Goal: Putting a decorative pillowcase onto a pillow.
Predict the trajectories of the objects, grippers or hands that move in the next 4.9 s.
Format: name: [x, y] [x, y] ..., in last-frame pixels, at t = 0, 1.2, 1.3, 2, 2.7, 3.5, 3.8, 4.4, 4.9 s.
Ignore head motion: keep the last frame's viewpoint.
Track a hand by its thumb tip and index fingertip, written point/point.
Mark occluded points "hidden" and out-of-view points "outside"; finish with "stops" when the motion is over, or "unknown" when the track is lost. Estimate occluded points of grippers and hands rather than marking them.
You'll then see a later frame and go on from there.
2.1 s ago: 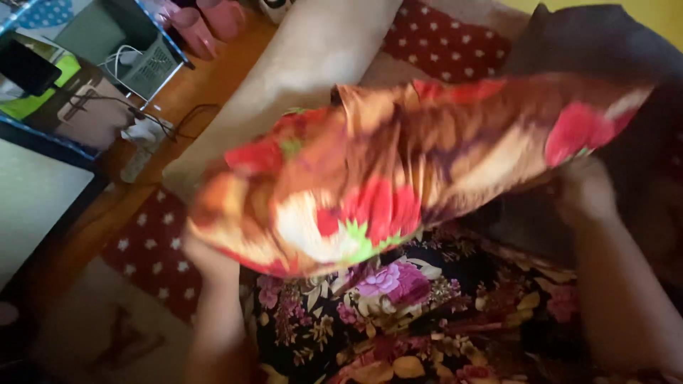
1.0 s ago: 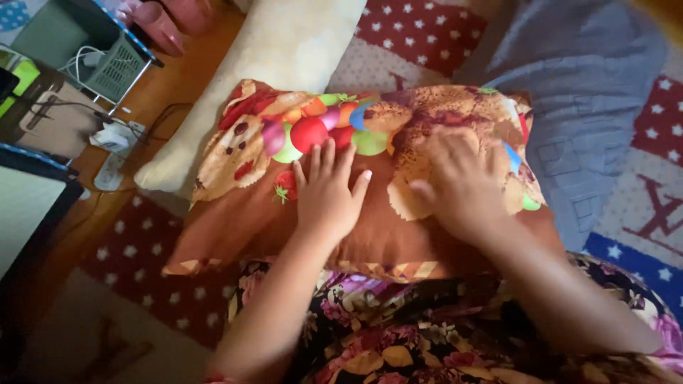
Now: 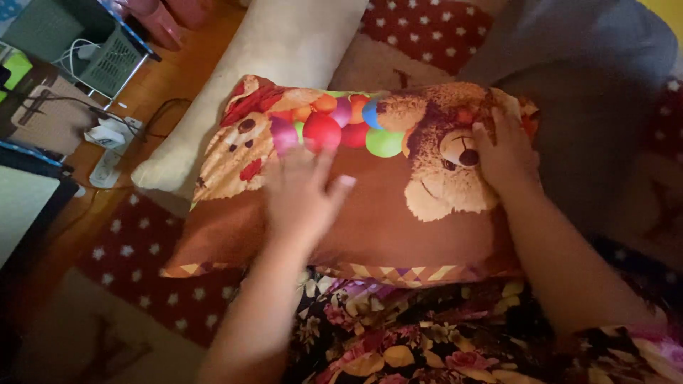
left hand: [345, 176]/[321, 141] [344, 200]/[333, 164] [363, 198]/[358, 159] [358, 127]/[356, 97] [381, 163]/[370, 132] [369, 158]/[344, 134] [366, 158]/[340, 131] [431, 222]/[427, 183] [453, 218]/[447, 181]
right hand: [475, 126]/[497, 107] [474, 123]/[490, 107] [474, 123]/[491, 107] [478, 125]/[493, 109] [477, 126]/[491, 111] [490, 168]/[497, 141] [450, 170]/[459, 140] [491, 100]/[496, 93] [531, 107]/[540, 112]

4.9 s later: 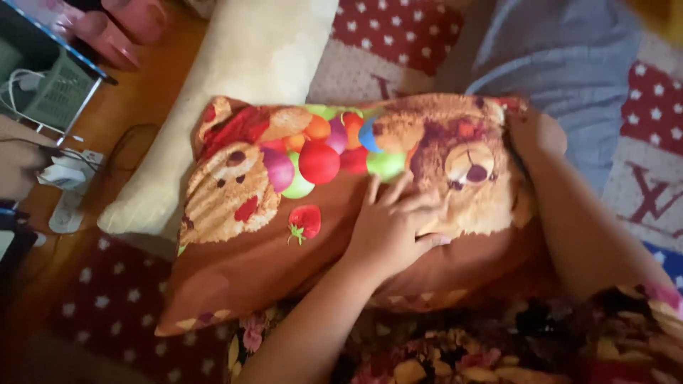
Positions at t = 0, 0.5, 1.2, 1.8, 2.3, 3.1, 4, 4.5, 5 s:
left hand: [448, 239]/[438, 202] [446, 270]/[441, 270] [439, 264]/[432, 261] [446, 263]/[441, 257] [343, 182]/[317, 148] [259, 153]/[228, 138] [292, 169]/[264, 146] [274, 155]/[248, 135] [384, 196]/[368, 153]
right hand: [508, 114]/[517, 117] [387, 152]/[380, 128] [420, 147]/[415, 127] [397, 189]/[378, 168] [467, 115]/[475, 101] stops

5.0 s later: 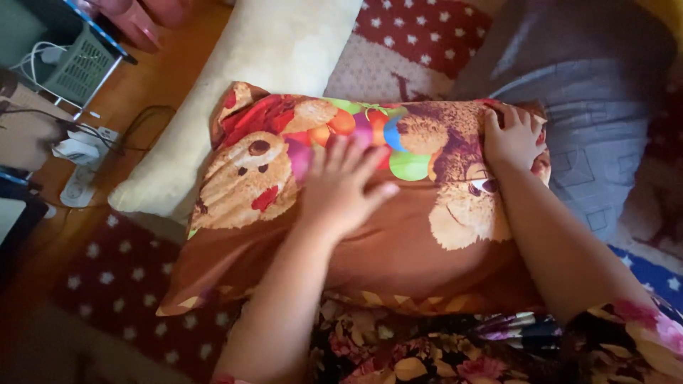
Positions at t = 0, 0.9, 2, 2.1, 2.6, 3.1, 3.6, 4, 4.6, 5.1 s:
left hand: [398, 191]/[384, 147] [293, 159]/[272, 138] [334, 267]/[323, 221] [294, 239]/[275, 199] [360, 221]/[351, 190] [265, 124]/[239, 114] [315, 112]/[290, 90] [335, 132]/[335, 130] [289, 144]/[259, 130] [316, 139]/[297, 115]

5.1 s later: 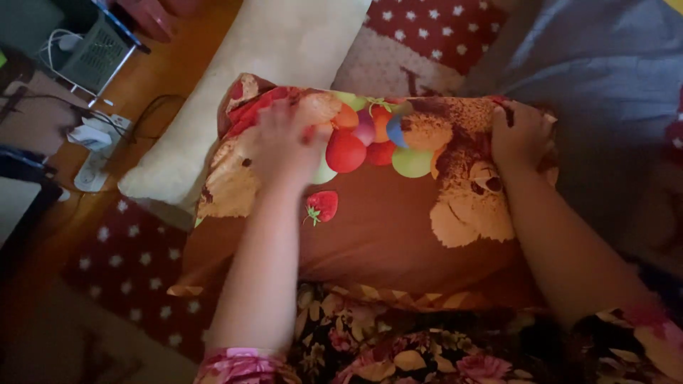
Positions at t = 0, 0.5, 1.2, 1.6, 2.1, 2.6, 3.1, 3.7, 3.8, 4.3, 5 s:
left hand: [324, 131]/[306, 107] [336, 221]/[324, 182] [320, 206]/[285, 165] [382, 164]/[357, 132] [378, 168]/[352, 132] [378, 163]/[351, 128] [378, 161]/[352, 128] [376, 160]/[350, 127] [376, 160]/[350, 127] [384, 165]/[356, 128] [382, 166]/[348, 133]
right hand: [499, 110]/[508, 104] [499, 110]/[508, 104] [495, 109]/[507, 101] [499, 109]/[507, 101] [375, 173]/[369, 136] [514, 121]/[514, 108] [507, 144]/[515, 118] [484, 187]/[502, 155] [510, 171]/[527, 146] [495, 162]/[507, 135] [509, 155]/[528, 133]

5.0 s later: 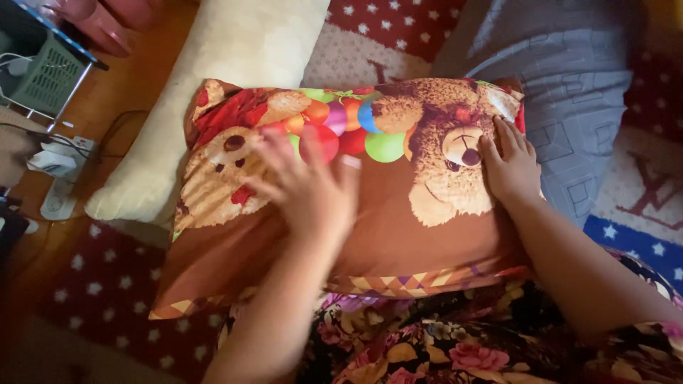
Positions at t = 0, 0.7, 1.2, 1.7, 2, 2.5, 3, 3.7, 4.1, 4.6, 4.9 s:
left hand: [360, 163]/[322, 134] [340, 161]/[312, 129] [343, 161]/[314, 128] [207, 196]/[175, 184] [189, 217]/[165, 213] [195, 222]/[171, 224] [87, 251]/[111, 216] [391, 265]/[359, 202] [383, 238]/[355, 187] [353, 266]/[327, 269] [366, 284]/[347, 280]
right hand: [484, 141]/[499, 118] [452, 151]/[461, 128] [467, 120]/[465, 103] [510, 159]/[520, 146] [460, 191]/[463, 140] [503, 186]/[512, 165] [631, 162]/[612, 165] [595, 107]/[607, 91] [393, 253]/[387, 211] [524, 126]/[535, 99] [561, 129]/[566, 115]

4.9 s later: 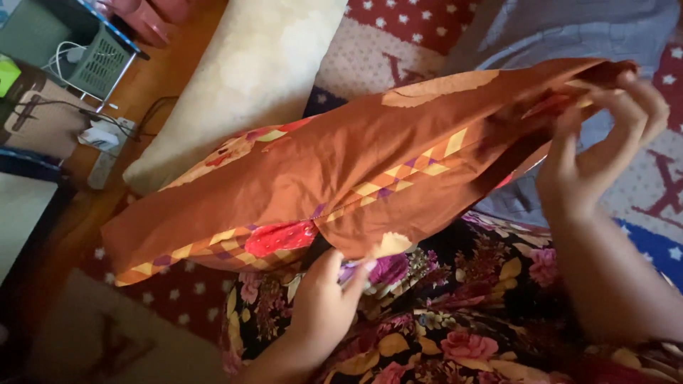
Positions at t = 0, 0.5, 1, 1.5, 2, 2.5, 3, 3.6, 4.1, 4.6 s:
pillow in brown teddy bear pillowcase: [352, 179] [338, 180] [345, 185] [347, 174] [349, 173] [347, 178] [357, 182] [338, 152] [374, 181] [378, 165]
left hand: [368, 270]/[350, 266] [309, 254]/[299, 253] [332, 276]/[327, 267] [335, 272]/[329, 260] [226, 208]/[201, 178] [249, 231]/[224, 200] [226, 242]/[205, 219] [123, 199]/[37, 157] [288, 166]/[258, 152] [248, 179]/[249, 172]
right hand: [577, 118]/[582, 103] [469, 144]/[484, 104] [420, 195]/[417, 154] [326, 265]/[307, 239] [321, 246]/[300, 221] [322, 244]/[303, 219] [516, 179]/[508, 170] [542, 108]/[538, 100] [494, 117]/[517, 101] [559, 107]/[553, 119]

